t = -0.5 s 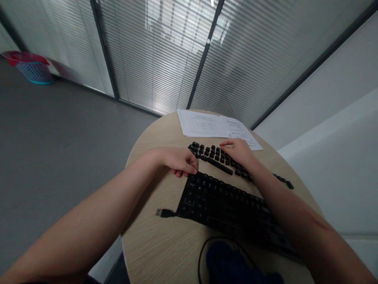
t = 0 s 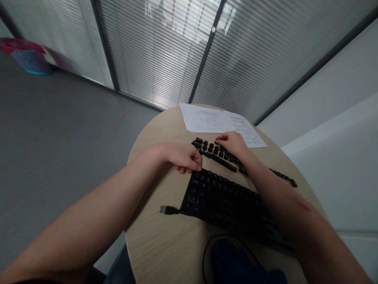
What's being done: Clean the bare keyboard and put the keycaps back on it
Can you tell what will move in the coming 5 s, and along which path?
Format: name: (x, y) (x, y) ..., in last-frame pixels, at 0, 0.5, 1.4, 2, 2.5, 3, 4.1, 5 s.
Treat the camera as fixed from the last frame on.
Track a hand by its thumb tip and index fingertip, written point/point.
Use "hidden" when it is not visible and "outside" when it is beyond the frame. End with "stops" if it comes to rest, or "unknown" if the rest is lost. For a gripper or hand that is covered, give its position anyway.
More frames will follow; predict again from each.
black keycap: (217, 142) (224, 186) (214, 188) (214, 180) (214, 180) (214, 180) (214, 180) hidden
black keycap: (222, 145) (222, 145) (222, 145) (222, 145) (222, 145) (222, 145) (230, 143) (217, 190)
right hand: (218, 141)/(216, 140) (228, 188)/(224, 190) (218, 193)/(214, 195) (218, 193)/(215, 194) (219, 194)/(215, 194) (235, 153)/(231, 152) (233, 144)/(230, 144) (227, 196)/(219, 195)

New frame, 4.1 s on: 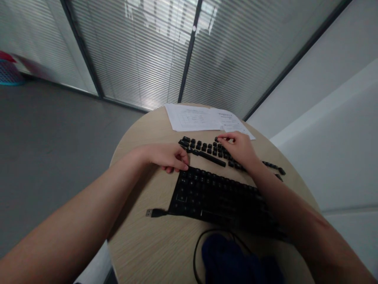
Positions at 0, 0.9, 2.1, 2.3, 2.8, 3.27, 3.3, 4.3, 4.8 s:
black keycap: (217, 140) (209, 188) (209, 189) (208, 189) (207, 188) (208, 181) stops
black keycap: (215, 145) (215, 145) (215, 145) (215, 145) (215, 145) (215, 145) (215, 145) (213, 143) (222, 135)
right hand: (219, 141)/(216, 141) (215, 193)/(207, 193) (214, 194)/(211, 195) (213, 194)/(210, 195) (213, 193)/(210, 195) (213, 194)/(210, 195) (214, 194)/(210, 194) (213, 144)/(212, 144) (221, 138)/(220, 137)

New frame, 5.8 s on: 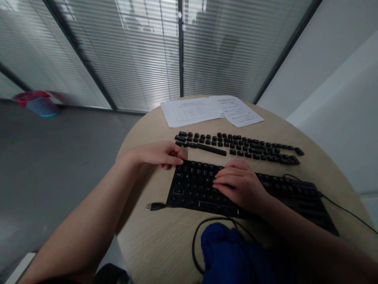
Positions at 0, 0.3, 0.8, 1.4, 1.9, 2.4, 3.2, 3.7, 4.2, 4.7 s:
black keycap: (215, 181) (215, 181) (214, 177) (213, 173) (213, 173) (213, 173) (213, 173) hidden hidden hidden
black keycap: (220, 134) (220, 134) (220, 134) (220, 134) (218, 134) (225, 150) (220, 181) (220, 181) (221, 179) (224, 175)
left hand: (184, 165)/(181, 165) (184, 166)/(182, 165) (183, 165)/(182, 165) (182, 165)/(181, 165) (181, 166)/(180, 166) (182, 166)/(181, 166) (186, 160)/(181, 163) (181, 144)/(179, 148) (193, 156)/(192, 157) (208, 170)/(210, 167)
right hand: (214, 184)/(215, 187) (214, 184)/(215, 187) (213, 183)/(216, 187) (227, 135)/(226, 136) (219, 135)/(218, 135) (226, 151)/(225, 151) (222, 185)/(219, 187) stops

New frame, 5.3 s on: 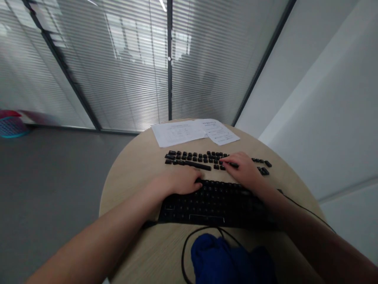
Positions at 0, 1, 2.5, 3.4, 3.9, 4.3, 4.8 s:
black keycap: (209, 153) (207, 149) (216, 193) (215, 194) (216, 194) (220, 187) hidden
left hand: (201, 185)/(199, 183) (205, 184)/(201, 185) (191, 192)/(198, 193) (194, 191)/(199, 193) (190, 192)/(197, 193) (191, 191)/(197, 193) (206, 195)/(210, 186)
right hand: (224, 163)/(219, 163) (208, 150)/(207, 150) (217, 197)/(215, 199) (217, 198)/(216, 201) (218, 197)/(216, 202) (217, 199)/(218, 203) (225, 159)/(222, 160)

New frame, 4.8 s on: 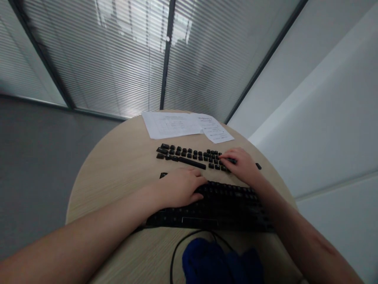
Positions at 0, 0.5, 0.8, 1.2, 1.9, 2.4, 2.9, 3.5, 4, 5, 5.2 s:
black keycap: (209, 151) (209, 151) (207, 148) (216, 148) (217, 193) (215, 195) (216, 190) hidden hidden hidden hidden
black keycap: hidden hidden hidden hidden (213, 152) (213, 152) (213, 152) (213, 152) (213, 152) (229, 166) (224, 189)
left hand: (201, 196)/(205, 186) (204, 194)/(206, 183) (203, 201)/(208, 184) (201, 200)/(209, 182) (179, 185)/(186, 184) (182, 189)/(195, 189) (181, 189)/(195, 188) (204, 201)/(211, 183) (209, 201)/(213, 181) (208, 200)/(212, 176) (206, 193)/(210, 174)
right hand: (222, 159)/(218, 160) (210, 151)/(208, 151) (208, 149)/(206, 148) (218, 149)/(215, 147) (219, 196)/(216, 199) (216, 199)/(214, 199) (216, 200)/(213, 199) (221, 198)/(216, 195) (221, 155)/(219, 154) (229, 168)/(226, 167) (226, 193)/(223, 194)

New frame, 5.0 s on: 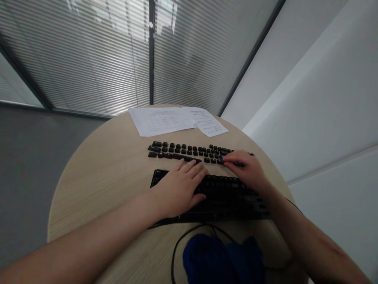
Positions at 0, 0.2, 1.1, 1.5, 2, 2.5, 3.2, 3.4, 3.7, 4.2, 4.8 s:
black keycap: (224, 160) (221, 183) (224, 185) hidden hidden hidden hidden hidden hidden hidden hidden
black keycap: (211, 146) (211, 146) (211, 146) (211, 146) (211, 146) (211, 146) (227, 184) (224, 188) (224, 188) (223, 187) hidden
left hand: (205, 196)/(207, 171) (202, 190)/(205, 169) (200, 186)/(202, 170) (202, 188)/(206, 173) (202, 192)/(203, 190) (196, 195)/(196, 198) (203, 195)/(211, 181) stops
right hand: (224, 162)/(221, 162) (223, 188)/(220, 188) (220, 195)/(220, 199) (222, 190)/(223, 195) (219, 148)/(216, 149) (212, 146)/(210, 146) (228, 188)/(227, 189) (225, 194)/(224, 195) (226, 192)/(223, 195) (225, 192)/(222, 195) (226, 196)/(221, 196)

